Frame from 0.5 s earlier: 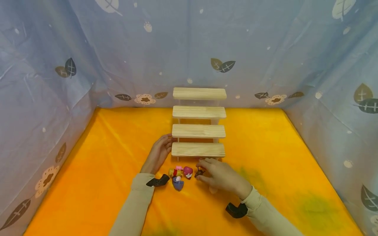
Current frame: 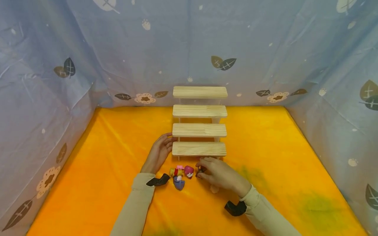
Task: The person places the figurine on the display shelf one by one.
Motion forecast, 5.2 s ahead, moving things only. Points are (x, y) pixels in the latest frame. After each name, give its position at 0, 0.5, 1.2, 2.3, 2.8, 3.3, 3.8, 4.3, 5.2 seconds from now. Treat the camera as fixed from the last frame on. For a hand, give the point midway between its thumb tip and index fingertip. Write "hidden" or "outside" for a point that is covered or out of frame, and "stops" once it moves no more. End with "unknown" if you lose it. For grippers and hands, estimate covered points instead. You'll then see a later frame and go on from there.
small brown animal figurine: (201, 170) (202, 169) (201, 153) (219, 142) (221, 144) stops
right hand: (198, 172) (199, 168) (202, 151) (221, 141) (222, 142) (222, 144) (221, 145) (221, 145) (222, 142)

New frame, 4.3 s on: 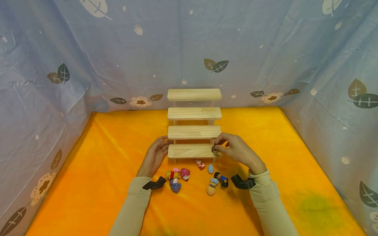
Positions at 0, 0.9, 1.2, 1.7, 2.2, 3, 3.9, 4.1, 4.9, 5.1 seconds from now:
right hand: (216, 147) (216, 143) (208, 149) (196, 158) (187, 168) (182, 178) (181, 181) (181, 180) (183, 175) (184, 174)

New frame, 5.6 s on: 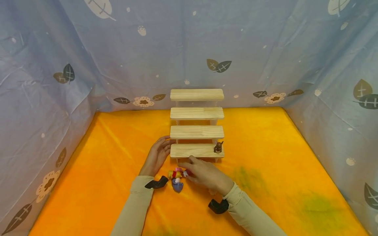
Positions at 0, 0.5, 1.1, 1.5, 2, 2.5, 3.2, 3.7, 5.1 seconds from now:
magenta bear figurine with white top: (187, 173) (190, 177) (193, 181) (194, 183) (193, 183) (192, 182) (192, 166) (194, 156) (201, 145)
right hand: (184, 174) (187, 181) (193, 186) (193, 184) (193, 185) (191, 184) (192, 166) (196, 156) (202, 145)

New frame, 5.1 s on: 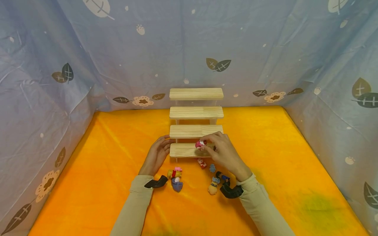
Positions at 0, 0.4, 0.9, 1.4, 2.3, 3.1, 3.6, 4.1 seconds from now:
right hand: (202, 144) (202, 146) (202, 147) (202, 148) (202, 149) (203, 147) (202, 145) (192, 156)

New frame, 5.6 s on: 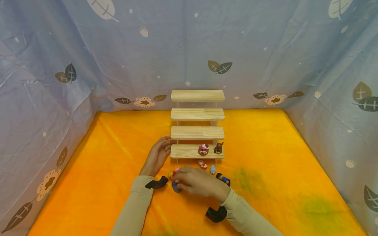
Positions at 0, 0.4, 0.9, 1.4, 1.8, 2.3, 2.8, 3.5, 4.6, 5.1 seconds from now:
blue-purple donkey figurine: (177, 187) (177, 188) (179, 188) (181, 191) (182, 191) (182, 192) (181, 191) (180, 187) stops
right hand: (176, 186) (176, 188) (176, 192) (180, 194) (181, 196) (181, 197) (179, 196) (178, 193) stops

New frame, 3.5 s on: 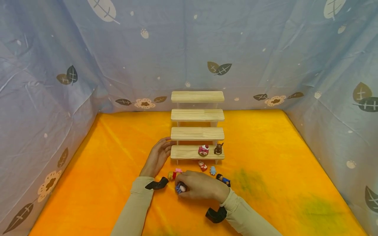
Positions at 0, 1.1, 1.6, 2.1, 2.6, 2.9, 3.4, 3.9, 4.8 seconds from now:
blue-purple donkey figurine: (180, 188) (181, 187) (181, 187) (180, 187) (180, 184) (180, 182) (180, 175) (180, 174) (181, 154)
right hand: (178, 193) (178, 192) (178, 192) (177, 190) (178, 189) (177, 187) (177, 179) (177, 176) (180, 154)

